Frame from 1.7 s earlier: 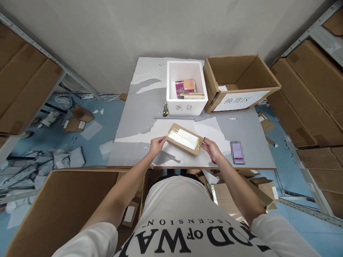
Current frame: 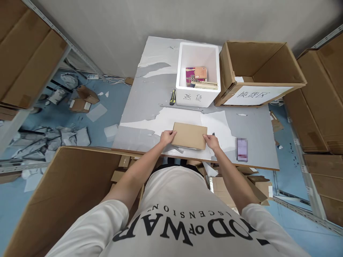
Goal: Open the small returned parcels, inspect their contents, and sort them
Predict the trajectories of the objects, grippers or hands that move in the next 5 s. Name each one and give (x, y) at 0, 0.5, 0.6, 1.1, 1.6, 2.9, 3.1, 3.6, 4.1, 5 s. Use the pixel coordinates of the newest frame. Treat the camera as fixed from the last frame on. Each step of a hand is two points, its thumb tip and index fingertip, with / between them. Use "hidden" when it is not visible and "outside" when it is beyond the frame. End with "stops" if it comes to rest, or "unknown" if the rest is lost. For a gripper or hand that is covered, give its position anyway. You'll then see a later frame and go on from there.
left hand: (176, 132)/(176, 134) (174, 134)/(173, 133) (171, 137)/(171, 134) (173, 145)/(175, 141) (175, 132)/(174, 134) (175, 139)/(175, 135) (174, 135)/(174, 134) (176, 133)/(176, 132) (173, 137)/(173, 134) (175, 131)/(173, 131)
right hand: (203, 135)/(203, 142) (207, 137)/(204, 139) (208, 142)/(207, 140) (199, 149)/(200, 144) (206, 137)/(204, 139) (204, 143)/(202, 139) (205, 140)/(204, 143) (205, 135)/(202, 142) (207, 143)/(205, 138) (207, 135)/(204, 138)

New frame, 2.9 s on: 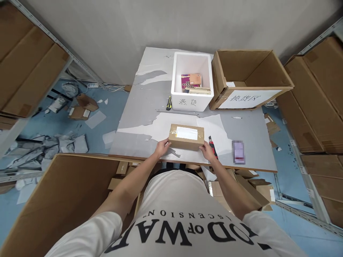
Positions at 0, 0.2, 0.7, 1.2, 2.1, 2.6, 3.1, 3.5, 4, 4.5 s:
red and black utility knife: (212, 147) (212, 147) (212, 147) (212, 147) (212, 147) (212, 147) (213, 144) (208, 131) (160, 134) (167, 136)
left hand: (171, 143)/(172, 139) (170, 139)/(170, 139) (173, 137)/(172, 137) (169, 141)/(169, 138) (171, 135)/(170, 135) (174, 140)/(169, 135) (176, 146)/(178, 141) (183, 155)/(181, 142) stops
right hand: (200, 146)/(198, 142) (201, 143)/(200, 146) (201, 139)/(199, 145) (203, 146)/(201, 142) (202, 138)/(200, 141) (201, 138)/(199, 141) (210, 151)/(214, 149) (212, 138)/(213, 132) (183, 139)/(177, 134) (185, 140)/(177, 135)

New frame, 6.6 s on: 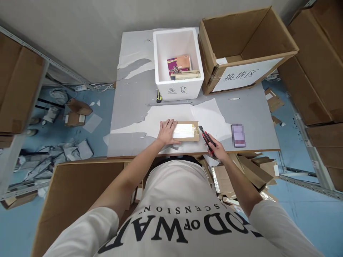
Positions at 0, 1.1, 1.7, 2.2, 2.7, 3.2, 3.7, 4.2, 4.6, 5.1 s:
small taped cardboard parcel: (181, 131) (181, 130) (181, 132) (180, 132) (180, 130) (180, 129) (177, 130) (177, 131) (176, 131) (176, 126)
red and black utility knife: (207, 140) (212, 151) (210, 126) (199, 121) (200, 122) (200, 141) (194, 145) (192, 113) (186, 111) (200, 128)
left hand: (180, 143)/(177, 122) (180, 141)/(177, 121) (180, 145)/(177, 122) (166, 140)/(162, 136) (166, 136)/(163, 132) (170, 120)/(171, 117) (171, 121)/(168, 113) unknown
right hand: (209, 142)/(209, 133) (214, 152)/(210, 143) (208, 129)/(209, 125) (198, 123)/(199, 122) (200, 124)/(200, 122) (200, 141)/(199, 139) (194, 147)/(195, 144) (192, 115)/(192, 113) (186, 112)/(187, 111) (201, 130)/(202, 127)

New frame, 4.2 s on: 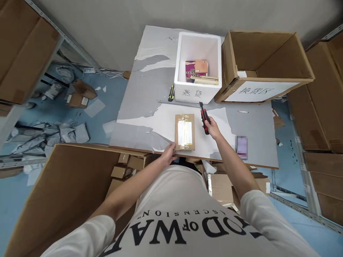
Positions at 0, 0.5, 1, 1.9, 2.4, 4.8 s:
red and black utility knife: (205, 119) (200, 115) (211, 134) (209, 144) (208, 143) (221, 141)
right hand: (204, 120)/(204, 119) (200, 117)/(199, 115) (212, 136)/(211, 134) (209, 146)/(209, 140) (209, 145)/(209, 137) (220, 146)/(222, 138)

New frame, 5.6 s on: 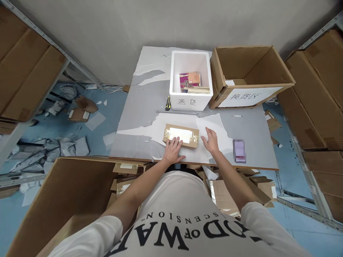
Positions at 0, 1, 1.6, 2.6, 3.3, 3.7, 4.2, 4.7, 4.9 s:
right hand: (202, 138)/(205, 129) (190, 122)/(194, 123) (185, 145)/(184, 134) (192, 151)/(186, 144) (191, 139)/(193, 140) (193, 145)/(203, 131) (193, 145)/(203, 133) (195, 135)/(191, 124) (190, 131)/(183, 127)

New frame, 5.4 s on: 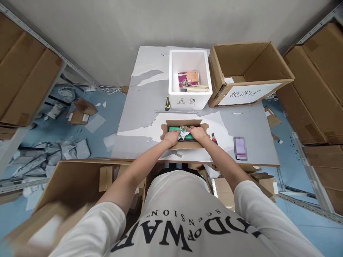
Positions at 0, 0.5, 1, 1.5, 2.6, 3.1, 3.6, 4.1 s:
small taped cardboard parcel: (184, 134) (184, 134) (184, 134) (184, 134) (184, 134) (183, 133) (182, 124) (182, 118)
crumpled white and green packing paper: (184, 133) (182, 126) (142, 128) (155, 132) stops
green product carton: (187, 136) (187, 136) (187, 136) (187, 136) (180, 130) (178, 128) (186, 122) (186, 141)
left hand: (176, 138)/(179, 133) (178, 129)/(180, 122) (144, 132)/(143, 126) (152, 135)/(148, 127) (182, 153)/(181, 141) (178, 149)/(181, 139) (179, 139)/(180, 131) (177, 137)/(181, 121)
right hand: (192, 131)/(185, 127) (191, 128)/(181, 119) (154, 136)/(146, 124) (170, 131)/(165, 127) (193, 134)/(195, 128) (188, 133)/(190, 127) (200, 133)/(199, 123) (191, 148)/(187, 142)

